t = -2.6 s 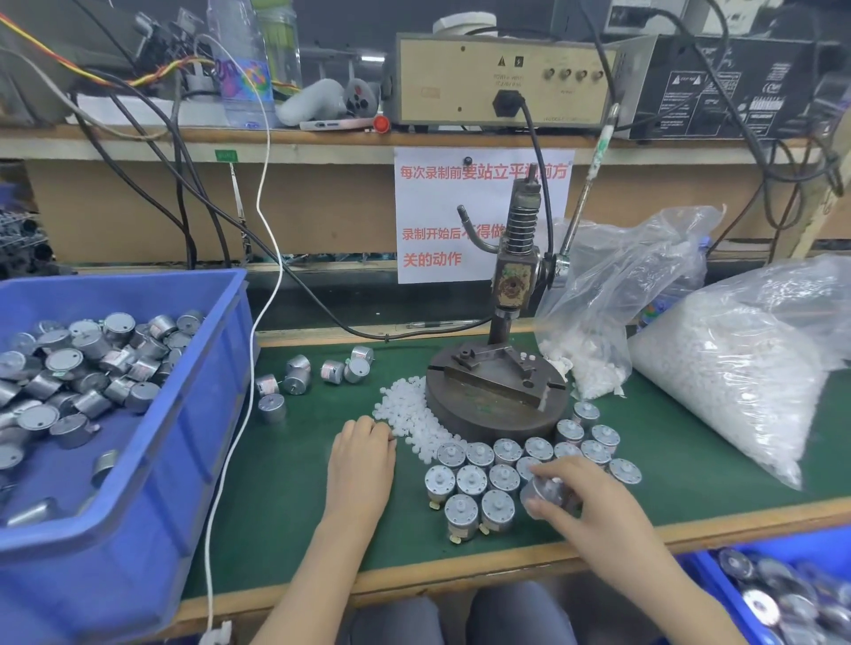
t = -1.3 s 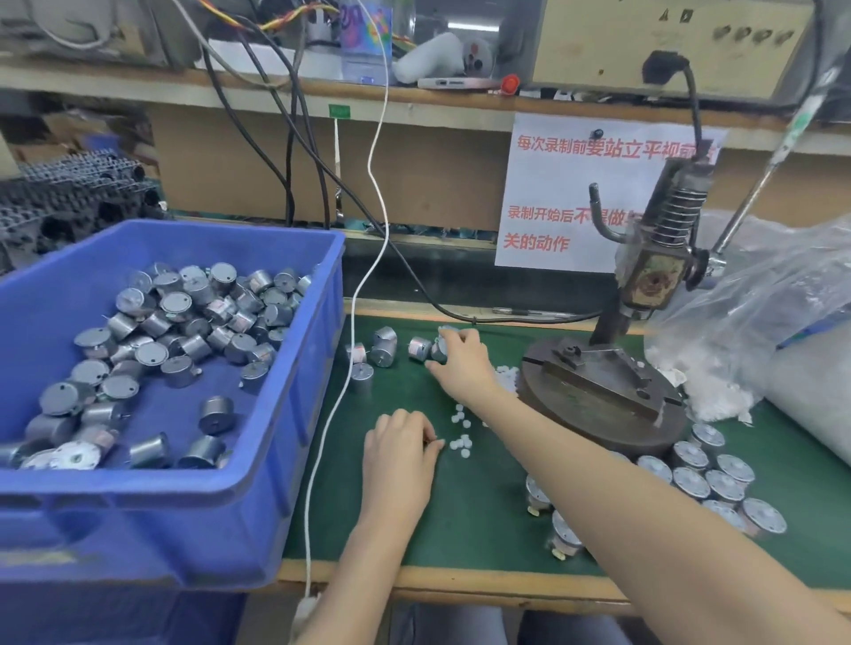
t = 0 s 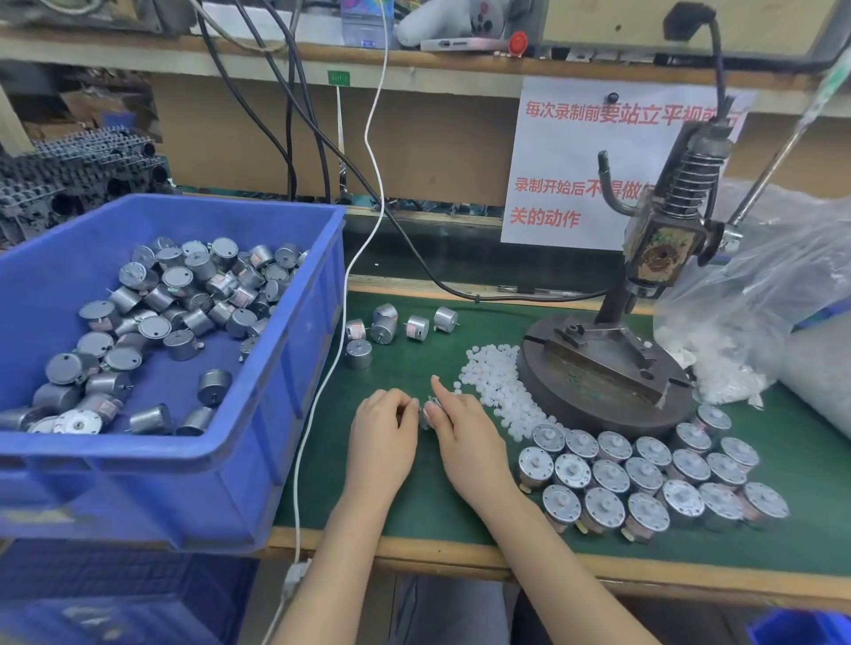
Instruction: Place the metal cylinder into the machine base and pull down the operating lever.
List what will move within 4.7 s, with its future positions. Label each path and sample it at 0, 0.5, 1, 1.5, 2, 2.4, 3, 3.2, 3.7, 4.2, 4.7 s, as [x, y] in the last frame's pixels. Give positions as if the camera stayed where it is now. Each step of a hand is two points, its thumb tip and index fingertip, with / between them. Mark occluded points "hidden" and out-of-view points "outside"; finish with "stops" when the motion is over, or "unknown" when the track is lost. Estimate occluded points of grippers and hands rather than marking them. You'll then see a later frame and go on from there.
small metal cylinder motor: [427, 415] [428, 414] [420, 410] [424, 405] [436, 421] [458, 433] [627, 344] [621, 341] stops
metal press lever: [785, 149] [785, 149] [785, 149] [785, 149] [785, 149] [785, 149] [785, 149] [785, 149] [785, 149] [811, 148] [842, 185]
left hand: [408, 394]/[411, 411] [410, 395]/[411, 414] [400, 394]/[406, 407] [391, 392]/[399, 393] [392, 398]/[403, 395] [389, 402]/[404, 399] [416, 416]/[417, 411] [443, 439]/[439, 425] [452, 442]/[448, 427] [462, 447]/[460, 439] [460, 444]/[462, 434]
right hand: [429, 398]/[427, 368] [431, 398]/[430, 364] [416, 400]/[420, 359] [418, 454]/[413, 403] [422, 414]/[439, 395] [440, 439]/[450, 407] [597, 345]/[622, 328] [593, 342]/[619, 332] [650, 307]/[672, 283] [729, 194]/[749, 185] [736, 212]/[755, 217]

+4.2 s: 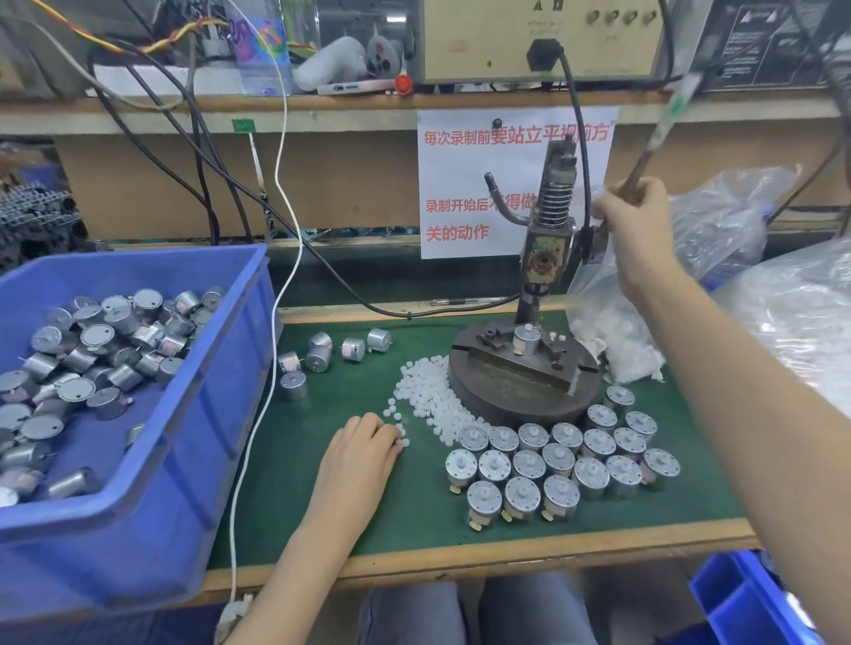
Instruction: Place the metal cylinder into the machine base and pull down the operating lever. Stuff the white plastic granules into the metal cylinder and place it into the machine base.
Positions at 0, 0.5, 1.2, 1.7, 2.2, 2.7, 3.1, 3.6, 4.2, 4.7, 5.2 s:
small metal cylinder motor: [527, 339] [527, 339] [524, 342] [603, 476] [613, 504] stops
small metal cylinder motor: [352, 348] [352, 348] [352, 348] [352, 348] [352, 348] [352, 348] [352, 348] [350, 352] [350, 358] [383, 400] [383, 410]
metal press lever: [648, 157] [673, 186] [635, 145] stops
left hand: [399, 460]/[394, 453] [397, 457]/[396, 447] [397, 440]/[389, 441] [396, 444]/[387, 447] [398, 442]/[391, 444] [399, 442]/[395, 442] [382, 432]/[378, 436] [380, 430]/[378, 433] [360, 429]/[368, 417] [346, 431]/[362, 414] [334, 425]/[349, 404]
right hand: [589, 202]/[604, 192] [594, 217]/[606, 220] [513, 340]/[522, 323] [577, 475]/[586, 457] [579, 512]/[597, 473] [446, 415]/[444, 420] [371, 359]/[369, 342] [349, 354]/[348, 337] [338, 358]/[349, 329] [375, 394]/[387, 371] [381, 401]/[385, 370]

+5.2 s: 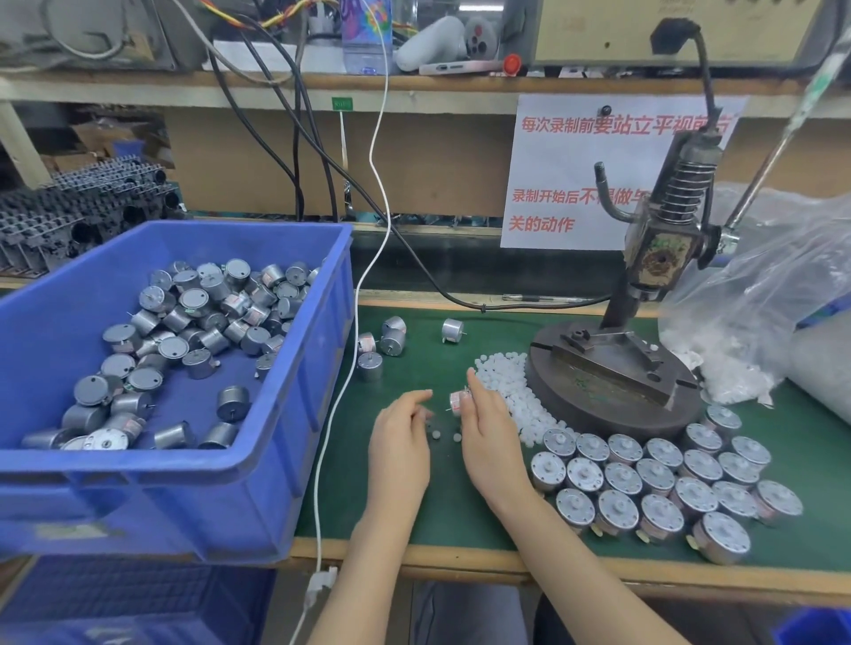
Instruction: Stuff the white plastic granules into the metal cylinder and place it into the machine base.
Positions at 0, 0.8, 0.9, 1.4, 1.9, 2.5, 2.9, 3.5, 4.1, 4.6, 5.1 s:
small metal cylinder motor: [461, 402] [439, 423] [435, 423] [422, 420] [435, 410] [441, 413] [556, 363] [620, 340] stops
metal press lever: [786, 137] [786, 137] [786, 137] [786, 137] [786, 137] [786, 137] [786, 137] [786, 137] [790, 128] [832, 192] [784, 139]
left hand: [413, 410]/[428, 391] [389, 420]/[413, 399] [389, 421]/[412, 399] [399, 415]/[415, 400] [417, 398]/[443, 401] [432, 402]/[443, 390] [472, 433]/[469, 422] [480, 433]/[476, 424] [476, 439]/[473, 437] [475, 437]/[466, 437] [466, 435]/[464, 437]
right hand: [462, 392]/[465, 361] [434, 410]/[433, 372] [428, 414]/[427, 372] [421, 422]/[412, 378] [428, 413]/[427, 389] [436, 411]/[428, 376] [536, 362]/[537, 338] [597, 342]/[617, 323] [696, 254]/[712, 230] [739, 209]/[758, 213] [669, 325]/[680, 304]

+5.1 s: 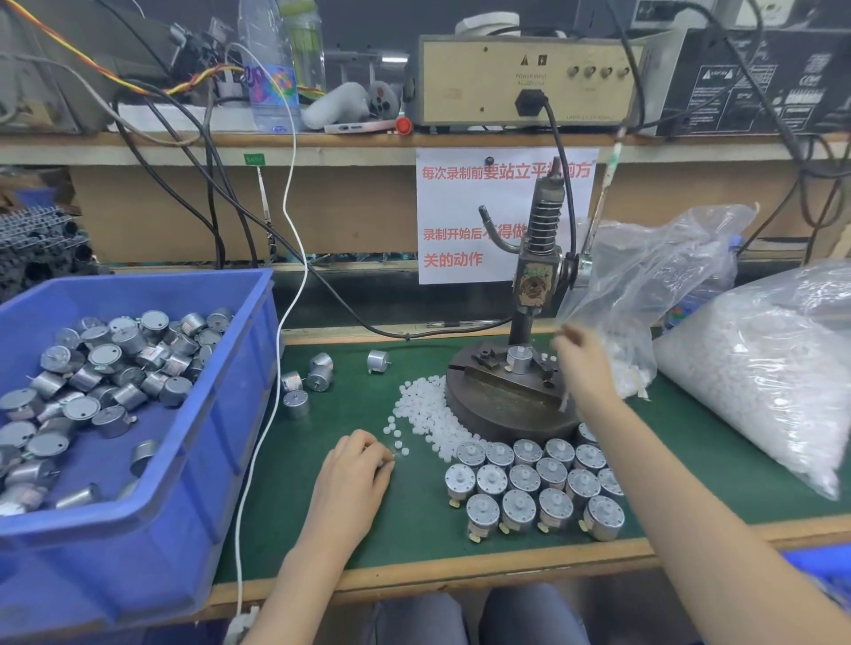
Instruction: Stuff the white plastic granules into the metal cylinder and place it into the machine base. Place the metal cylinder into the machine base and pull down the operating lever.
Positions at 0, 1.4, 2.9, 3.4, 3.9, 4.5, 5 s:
small metal cylinder motor: [520, 358] [647, 508] hidden [641, 508] stops
small metal cylinder motor: [378, 360] [378, 360] [372, 374] [386, 421] [386, 445] [379, 454] hidden
left hand: [389, 459]/[387, 461] [391, 451]/[386, 457] [380, 447]/[377, 456] [355, 441]/[357, 435] [350, 445]/[354, 446] stops
right hand: [554, 338]/[564, 319] [630, 517]/[647, 491] [369, 372]/[377, 350] [383, 409]/[382, 415] [390, 432]/[392, 403] [376, 437]/[384, 400] [372, 448]/[381, 404]

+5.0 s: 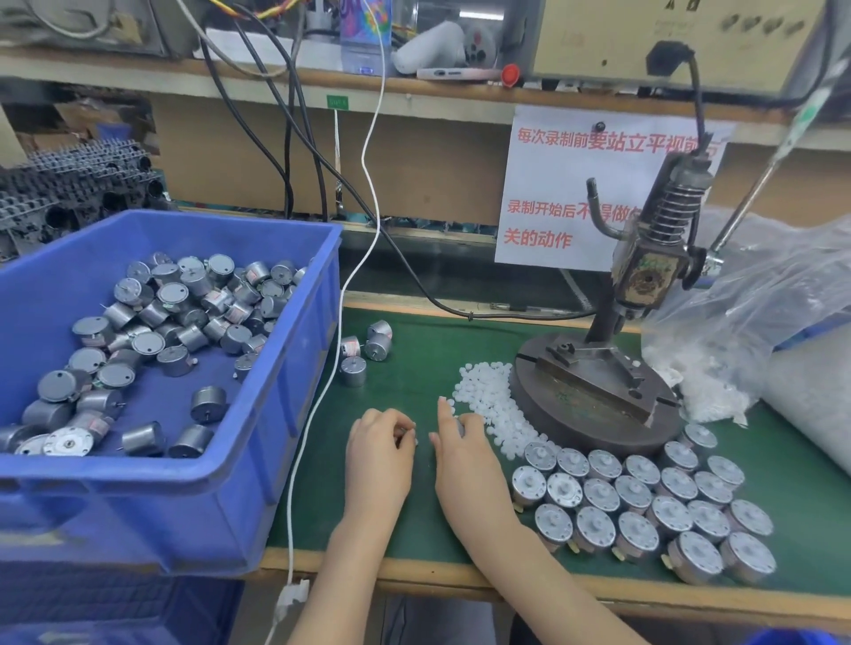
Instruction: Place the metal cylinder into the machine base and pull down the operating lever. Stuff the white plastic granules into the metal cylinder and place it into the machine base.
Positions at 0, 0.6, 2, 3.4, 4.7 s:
small metal cylinder motor: hidden hidden [605, 355] [605, 359] [739, 428]
left hand: [404, 424]/[409, 422] [410, 419]/[412, 428] [407, 421]/[410, 437] [424, 424]/[418, 415] [434, 436]/[433, 438]
right hand: [431, 430]/[444, 385] [430, 420]/[441, 377] [578, 357]/[627, 323] [676, 321]/[678, 309] [719, 427]/[734, 418]

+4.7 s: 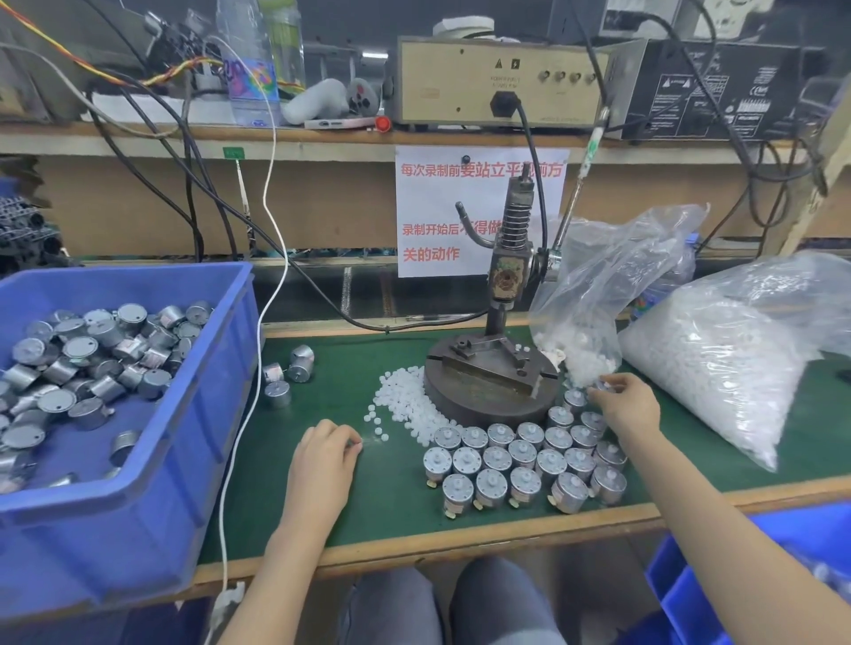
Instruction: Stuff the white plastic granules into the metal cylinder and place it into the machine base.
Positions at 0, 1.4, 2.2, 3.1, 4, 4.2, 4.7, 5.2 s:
small metal cylinder motor: [605, 388] [598, 405] stops
small metal cylinder motor: [299, 370] [298, 371] [315, 385] [343, 428] [337, 429] [334, 430] [335, 430] [345, 441]
left hand: [356, 440]/[356, 442] [337, 423]/[334, 425] [303, 434]/[316, 427] [295, 451]/[321, 439] [296, 450]/[316, 435] [295, 450]/[308, 429] [300, 447]/[311, 423] [302, 452]/[322, 432]
right hand: [590, 390]/[602, 381] [312, 382]/[301, 354] [301, 386]/[310, 367] [339, 419]/[343, 393] [322, 432]/[324, 396] [318, 435]/[320, 399] [318, 437]/[319, 402] [336, 437]/[348, 426]

